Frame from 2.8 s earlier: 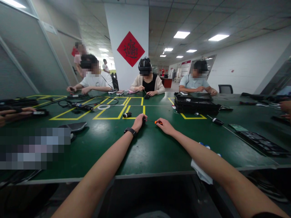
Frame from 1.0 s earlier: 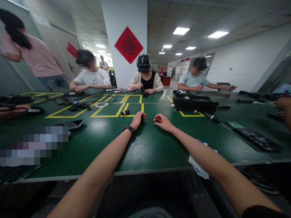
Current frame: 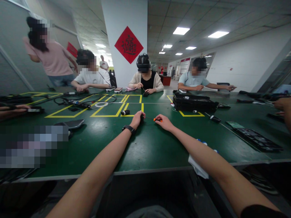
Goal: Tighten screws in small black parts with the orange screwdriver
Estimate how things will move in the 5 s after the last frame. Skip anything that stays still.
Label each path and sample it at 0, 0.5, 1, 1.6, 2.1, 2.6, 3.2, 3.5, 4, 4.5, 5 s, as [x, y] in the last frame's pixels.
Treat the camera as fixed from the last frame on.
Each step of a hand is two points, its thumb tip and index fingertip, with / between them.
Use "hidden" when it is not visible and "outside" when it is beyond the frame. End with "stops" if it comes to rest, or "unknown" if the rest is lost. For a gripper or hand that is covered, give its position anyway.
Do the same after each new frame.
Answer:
left hand: [141, 111]/[145, 114] [142, 111]/[145, 115] [142, 112]/[145, 115] [147, 116]/[145, 115] [146, 116]/[145, 115] [145, 117]/[145, 115] [141, 111]/[145, 115] [140, 111]/[145, 114] [141, 111]/[145, 115] [142, 112]/[146, 116] [143, 113]/[146, 116]
right hand: [157, 121]/[156, 119] [156, 121]/[156, 120] [155, 122]/[156, 120] [157, 120]/[156, 121] [156, 122]/[156, 119] [156, 122]/[155, 119] [156, 120]/[155, 121] [157, 121]/[156, 120] [156, 122]/[156, 120] [153, 116]/[153, 115] [150, 124]/[150, 122]

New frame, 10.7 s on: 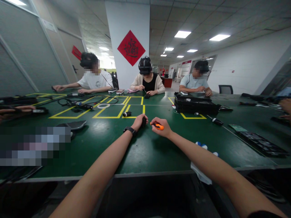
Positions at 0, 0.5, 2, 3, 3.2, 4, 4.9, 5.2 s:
orange and black screwdriver: [159, 126] [157, 126] [156, 127] [158, 125] [159, 125] [161, 118] [158, 121] [158, 122]
right hand: [154, 127]/[152, 124] [151, 127]/[151, 123] [151, 127]/[149, 123] [153, 124]/[152, 122] [153, 125]/[152, 123] [157, 118]/[153, 117] [156, 123]/[156, 120] [156, 124]/[157, 121]

